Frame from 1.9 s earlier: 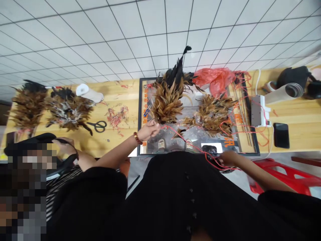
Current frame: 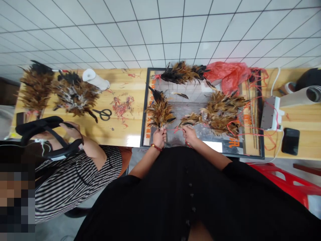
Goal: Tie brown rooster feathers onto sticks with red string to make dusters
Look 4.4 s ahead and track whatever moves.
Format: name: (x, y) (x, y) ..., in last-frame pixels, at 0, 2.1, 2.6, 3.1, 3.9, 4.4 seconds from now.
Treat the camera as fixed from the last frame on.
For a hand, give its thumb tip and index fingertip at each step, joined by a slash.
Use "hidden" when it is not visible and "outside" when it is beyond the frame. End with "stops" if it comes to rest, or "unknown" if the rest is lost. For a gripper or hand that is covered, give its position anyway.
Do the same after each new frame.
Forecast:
brown and black feather duster: (160, 110) (195, 141) (192, 129) (177, 87) (171, 102) (163, 106)
red string: (177, 129) (207, 141) (218, 138) (199, 140) (185, 126) (180, 129)
left hand: (166, 125)/(164, 130) (170, 135)/(176, 131) (166, 138)/(164, 139) (163, 116)/(158, 117) (173, 119)/(173, 124) (165, 121)/(166, 126)
right hand: (180, 126)/(186, 130) (178, 128)/(178, 129) (214, 158)/(216, 158) (221, 164)/(222, 165) (191, 124)/(195, 133) (189, 120)/(187, 120)

